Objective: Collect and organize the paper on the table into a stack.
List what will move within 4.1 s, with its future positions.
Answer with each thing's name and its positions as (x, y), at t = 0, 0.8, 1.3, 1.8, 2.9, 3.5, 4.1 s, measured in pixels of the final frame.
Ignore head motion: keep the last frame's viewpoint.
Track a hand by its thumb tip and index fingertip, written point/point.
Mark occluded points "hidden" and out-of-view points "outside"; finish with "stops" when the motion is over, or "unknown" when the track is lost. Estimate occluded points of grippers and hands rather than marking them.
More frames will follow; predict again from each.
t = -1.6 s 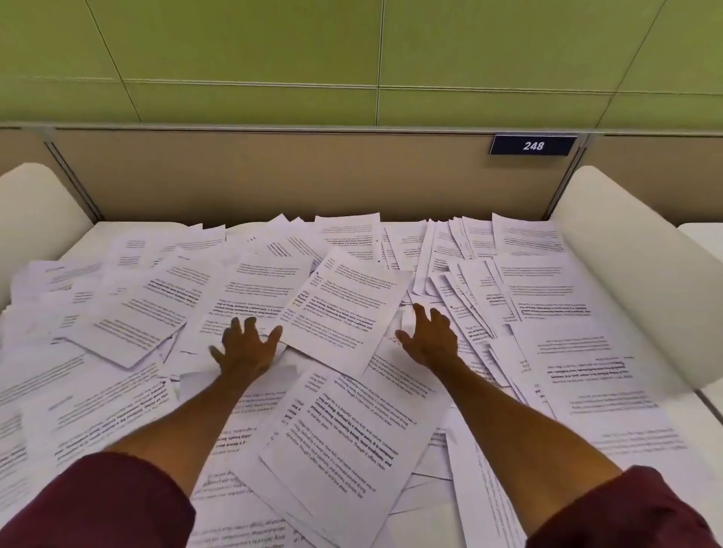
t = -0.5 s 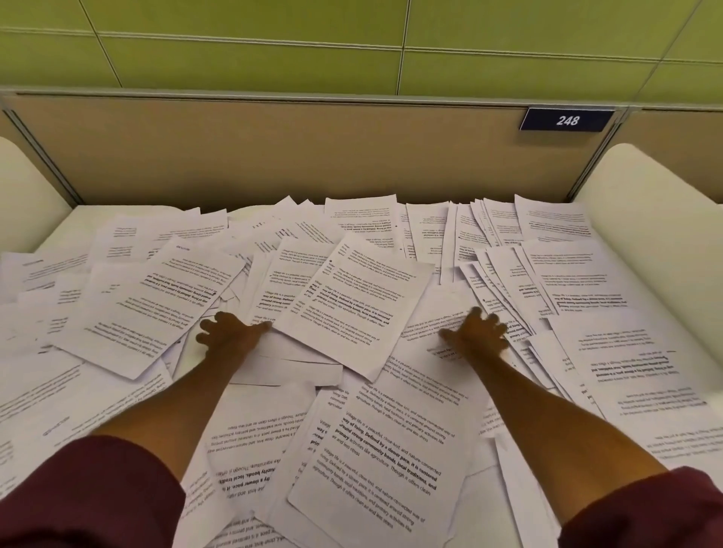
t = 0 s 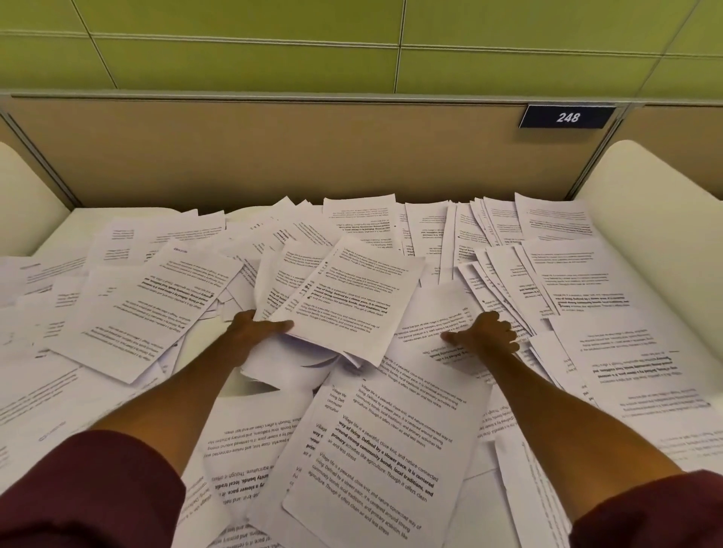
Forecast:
thick stack of printed paper: (337, 301) (300, 230) (388, 257) (427, 317) (412, 250) (318, 302) (316, 339)
few printed sheets: (438, 330) (458, 279) (494, 237) hidden hidden hidden hidden
loose bunch of printed sheets: (378, 454) (378, 454) (378, 454) (378, 454) (378, 454) (395, 458) (430, 390)
left hand: (293, 327)/(283, 319) (261, 274)/(253, 256) (334, 296)/(334, 278) (375, 335)/(378, 326) (384, 264)/(377, 249) (270, 322)/(271, 296) (266, 349)/(264, 325)
right hand: (443, 337)/(496, 322) (483, 267)/(494, 263) (491, 242)/(499, 232) (470, 293)/(476, 300) (455, 260)/(470, 244) (449, 381)/(481, 343) (458, 332)/(462, 319)

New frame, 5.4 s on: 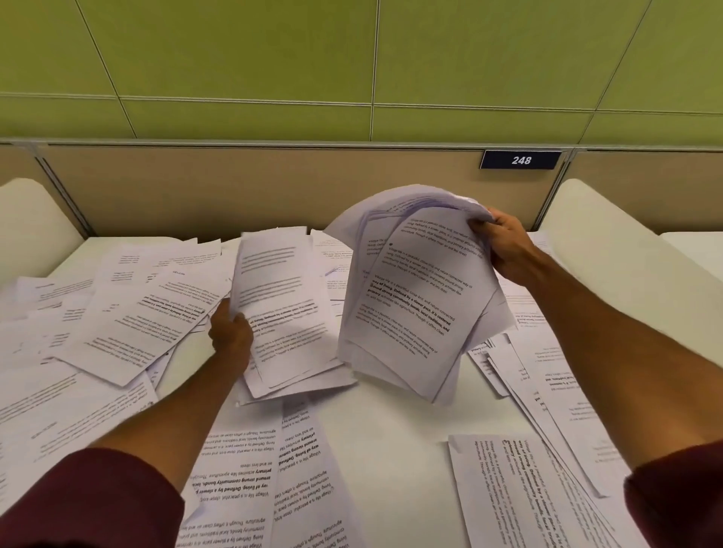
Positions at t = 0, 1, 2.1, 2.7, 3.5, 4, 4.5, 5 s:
thick stack of printed paper: (288, 314) (342, 368) (389, 272) (393, 278) (452, 347) (461, 357) (462, 356) (421, 337)
loose bunch of printed sheets: (420, 292) (461, 260) hidden hidden hidden hidden hidden hidden
long spread of printed sheets: (554, 379) (554, 379) (554, 379) (554, 379) (586, 366) (583, 362) (574, 357) (582, 326)
left hand: (235, 317)/(227, 299) (305, 359)/(302, 347) (345, 284)/(341, 263) (375, 294)/(368, 277) (422, 348)/(425, 346) (426, 354)/(429, 351) (427, 354)/(428, 350) (394, 349)/(386, 338)
right hand: (469, 222)/(459, 217) (498, 266)/(498, 262) (417, 280)/(429, 259) (430, 292)/(443, 281) (575, 382)/(609, 351) (553, 358)/(598, 339) (548, 350)/(575, 337) (572, 315)/(568, 304)

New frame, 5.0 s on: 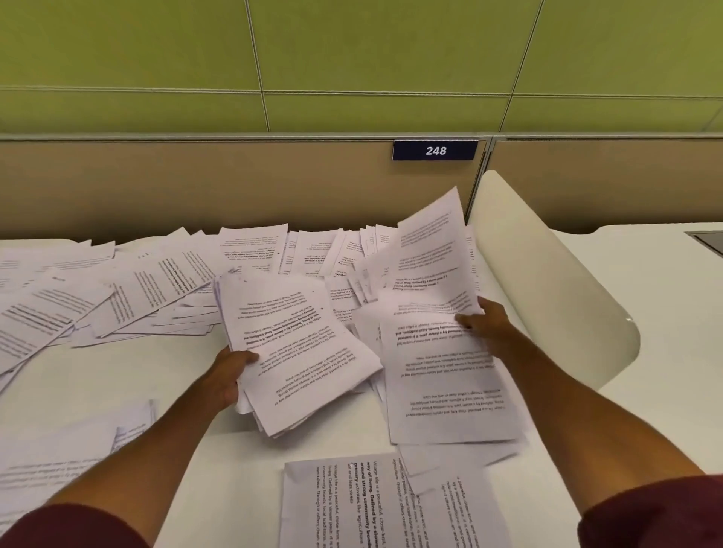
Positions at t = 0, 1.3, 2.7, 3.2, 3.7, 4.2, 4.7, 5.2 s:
thick stack of printed paper: (296, 348) (326, 364) (291, 248) (301, 251) (312, 323) (309, 344) (316, 356) (319, 327)
long spread of printed sheets: (435, 339) (350, 403) hidden hidden hidden hidden hidden hidden
single printed sheet: hidden (355, 320) (355, 320) (355, 320) (355, 320) (398, 311) (339, 267) (286, 287)
left hand: (258, 362)/(258, 349) (294, 373)/(285, 349) (223, 206)/(223, 212) (275, 272)/(247, 248) (273, 313)/(270, 298) (267, 336)/(267, 328) (275, 313)/(280, 318) (285, 326)/(285, 313)
right hand: (457, 322)/(458, 309) (364, 373)/(371, 351) (329, 232)/(336, 224) (323, 257)/(337, 243) (380, 298)/(403, 287) (428, 343)/(450, 332) (395, 306)/(408, 299) (384, 313)/(401, 316)

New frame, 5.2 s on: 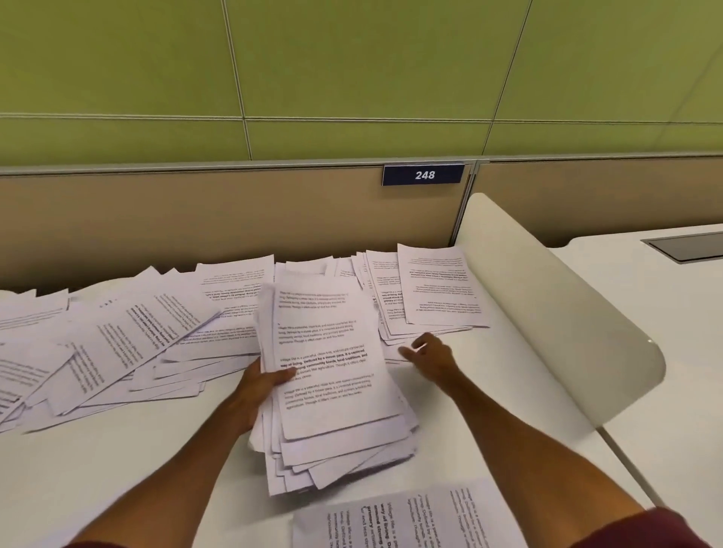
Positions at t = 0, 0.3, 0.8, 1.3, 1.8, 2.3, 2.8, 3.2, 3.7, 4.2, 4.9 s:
thick stack of printed paper: (331, 373) (297, 342) (285, 349) (288, 353) (289, 360) (266, 371) (248, 389) (249, 404) (274, 403) (283, 397) (225, 406)
fanned bunch of printed sheets: (429, 290) (429, 290) (422, 286) (376, 299) (355, 308) (341, 313) (355, 327) (360, 329) (342, 321) (277, 381) hidden
few printed sheets: hidden hidden hidden hidden hidden hidden (223, 295) (223, 295) (223, 295) (223, 295) (270, 289)
left hand: (295, 377)/(290, 360) (259, 344)/(251, 330) (252, 344)/(244, 333) (255, 350)/(246, 339) (256, 357)/(249, 341) (227, 372)/(221, 355) (207, 384)/(204, 369) (207, 400)/(205, 381) (221, 366)/(234, 369) (249, 401)/(240, 379) (188, 416)/(179, 398)
right hand: (398, 350)/(414, 350) (448, 314)/(482, 314) (439, 313)/(476, 300) (384, 331)/(421, 308) (366, 329)/(389, 315) (356, 339)/(368, 328) (376, 352)/(382, 346) (385, 360)/(396, 354) (382, 358)/(380, 351) (330, 370)/(340, 355) (329, 345)/(343, 333)

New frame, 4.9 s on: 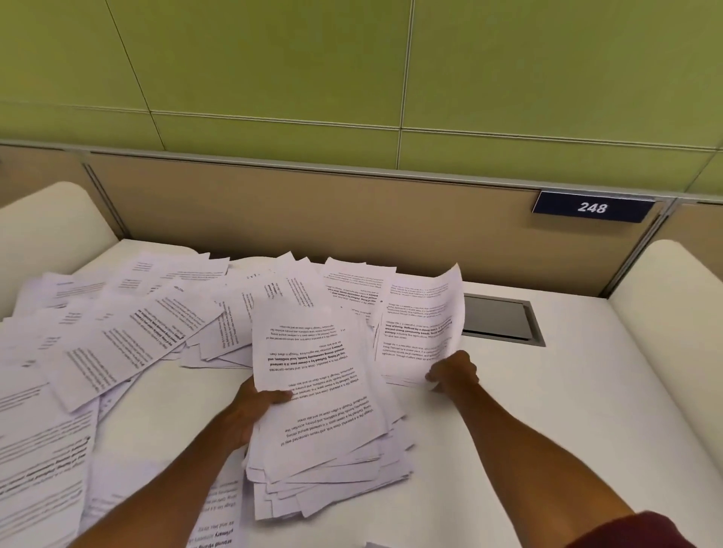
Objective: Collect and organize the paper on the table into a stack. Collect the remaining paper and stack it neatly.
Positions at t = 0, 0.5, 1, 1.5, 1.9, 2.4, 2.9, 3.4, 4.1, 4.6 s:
thick stack of printed paper: (324, 401) (364, 403) (385, 367) (411, 323) (384, 358) (306, 436) (282, 449) (307, 449) (354, 462) (363, 462)
few printed sheets: (418, 324) (469, 310) (417, 361) hidden hidden hidden hidden hidden hidden hidden
single printed sheet: outside outside outside outside outside outside outside outside (533, 539) (536, 509)
left hand: (294, 399)/(289, 379) (322, 360)/(332, 367) (352, 364)/(342, 338) (382, 344)/(362, 317) (349, 356)/(339, 322) (277, 429)/(273, 401) (253, 444)/(251, 413) (278, 441)/(273, 412) (322, 446)/(319, 417) (329, 447)/(326, 417)
right hand: (434, 374)/(450, 365) (460, 355)/(469, 336) (439, 349)/(460, 338) (437, 341)/(442, 322) (419, 368)/(437, 342) outside outside outside/(544, 533) (537, 531)/(568, 519) (514, 503)/(564, 497)

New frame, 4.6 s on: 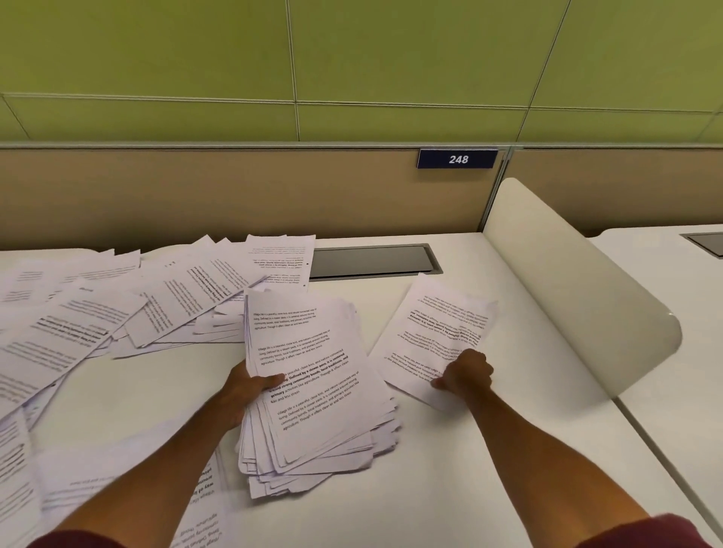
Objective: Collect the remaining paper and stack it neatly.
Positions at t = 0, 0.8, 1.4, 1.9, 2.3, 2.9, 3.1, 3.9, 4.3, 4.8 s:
thick stack of printed paper: (316, 386) (337, 377) (285, 367) (271, 401) (316, 409) (335, 366) (343, 346) (327, 384) (326, 364) (208, 334)
single printed sheet: (433, 339) (340, 360) (219, 375) (124, 454) (190, 464) (263, 387) (287, 353) hidden hidden hidden
overlapping printed sheets: (136, 480) (136, 480) (136, 480) outside outside (123, 498) (106, 448) (313, 390) (318, 368) (188, 330)
left hand: (284, 381)/(276, 362) (300, 359)/(294, 349) (211, 364)/(211, 361) (176, 461)/(174, 400) (187, 467)/(161, 415) (177, 366)/(188, 361) (175, 324)/(180, 327) (317, 380)/(288, 345) (269, 320)/(242, 324) (155, 329)/(163, 319)
right hand: (433, 379)/(465, 366) (370, 374)/(373, 359) (311, 356)/(311, 347) (298, 394)/(301, 386) (336, 407)/(339, 398) (355, 366)/(359, 357) (361, 342)/(363, 336) (345, 338)/(343, 348) (352, 351)/(347, 336) (282, 299)/(306, 303)

